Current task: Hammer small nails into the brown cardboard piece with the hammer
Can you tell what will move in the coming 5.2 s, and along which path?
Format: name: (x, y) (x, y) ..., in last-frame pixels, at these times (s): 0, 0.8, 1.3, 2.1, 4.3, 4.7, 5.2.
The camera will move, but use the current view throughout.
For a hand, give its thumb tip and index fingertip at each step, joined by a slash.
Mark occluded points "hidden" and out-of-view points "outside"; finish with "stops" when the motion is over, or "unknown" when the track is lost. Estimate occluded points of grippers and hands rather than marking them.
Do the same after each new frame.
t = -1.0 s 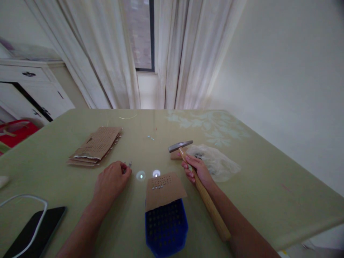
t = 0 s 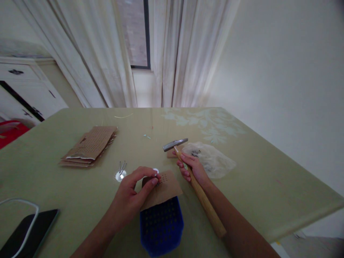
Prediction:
wooden-handled hammer: (195, 183) (194, 183) (195, 182) (212, 214) (201, 218) (201, 213) (194, 215)
left hand: (155, 178)/(159, 178) (156, 177)/(160, 179) (156, 179)/(159, 181) (157, 179)/(161, 182) (161, 182)/(166, 185) (162, 184)/(165, 186) (165, 189)/(165, 178)
right hand: (178, 154)/(172, 151) (177, 154)/(172, 152) (177, 154)/(172, 152) (184, 191)/(186, 207) (175, 205)/(166, 190) (175, 203)/(168, 192) (172, 205)/(163, 193)

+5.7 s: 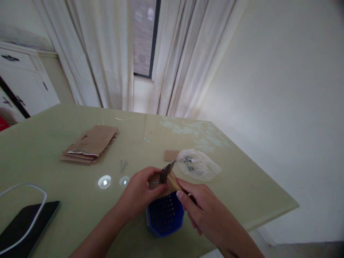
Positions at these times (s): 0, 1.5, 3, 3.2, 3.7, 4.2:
wooden-handled hammer: (190, 198) (186, 181) (185, 181) (189, 180) (209, 190) (199, 193)
small steel nail: (121, 166) (128, 164) (174, 171) (174, 172) (169, 174) (166, 177)
left hand: (167, 184)/(165, 175) (123, 165)/(122, 168) (164, 175)/(165, 177) (165, 176)/(166, 178) (166, 176)/(167, 178) (165, 177)/(168, 180)
right hand: (176, 191)/(169, 194) (174, 157)/(170, 157) (173, 156)/(170, 159) (176, 155)/(173, 159) (191, 180)/(189, 193) (183, 185)/(173, 187)

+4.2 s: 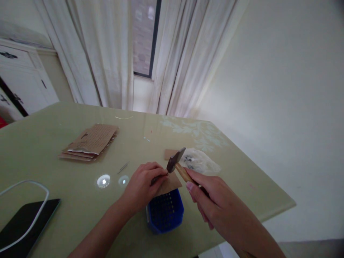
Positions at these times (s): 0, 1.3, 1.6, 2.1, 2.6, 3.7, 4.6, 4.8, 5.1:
wooden-handled hammer: (200, 190) (191, 191) (195, 173) (192, 182) (190, 181) (189, 181) (205, 190) (199, 191) (198, 193)
small steel nail: (123, 168) (123, 168) (123, 168) (127, 165) (146, 154) (167, 172) (169, 172) hidden hidden
left hand: (166, 175)/(169, 178) (168, 182)/(168, 174) (156, 164)/(157, 163) (124, 165)/(123, 168) (145, 156)/(146, 154) (165, 171)/(166, 173) (167, 173)/(169, 177) (167, 175)/(170, 179) (167, 177)/(169, 179)
right hand: (184, 183)/(174, 184) (180, 186)/(173, 191) (182, 152)/(177, 154) (179, 158)/(172, 158) (179, 158)/(175, 158) (178, 157)/(173, 157) (188, 181)/(178, 179) (187, 185)/(176, 182) (186, 186)/(176, 180)

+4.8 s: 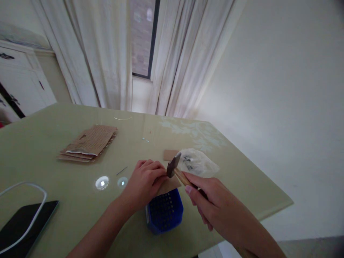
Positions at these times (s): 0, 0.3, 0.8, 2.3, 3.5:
wooden-handled hammer: (197, 191) (197, 193) (193, 192) (185, 180) (185, 180)
small steel nail: (121, 171) (121, 171) (121, 171) (168, 168) (171, 173)
left hand: (166, 175)/(168, 179) (166, 177)/(168, 179) (168, 185)/(168, 170) (165, 166)/(166, 170) (167, 171)/(169, 174)
right hand: (186, 185)/(175, 182) (185, 185)/(174, 180) (180, 187)/(170, 180) (173, 156)/(170, 158) (173, 156)/(170, 159)

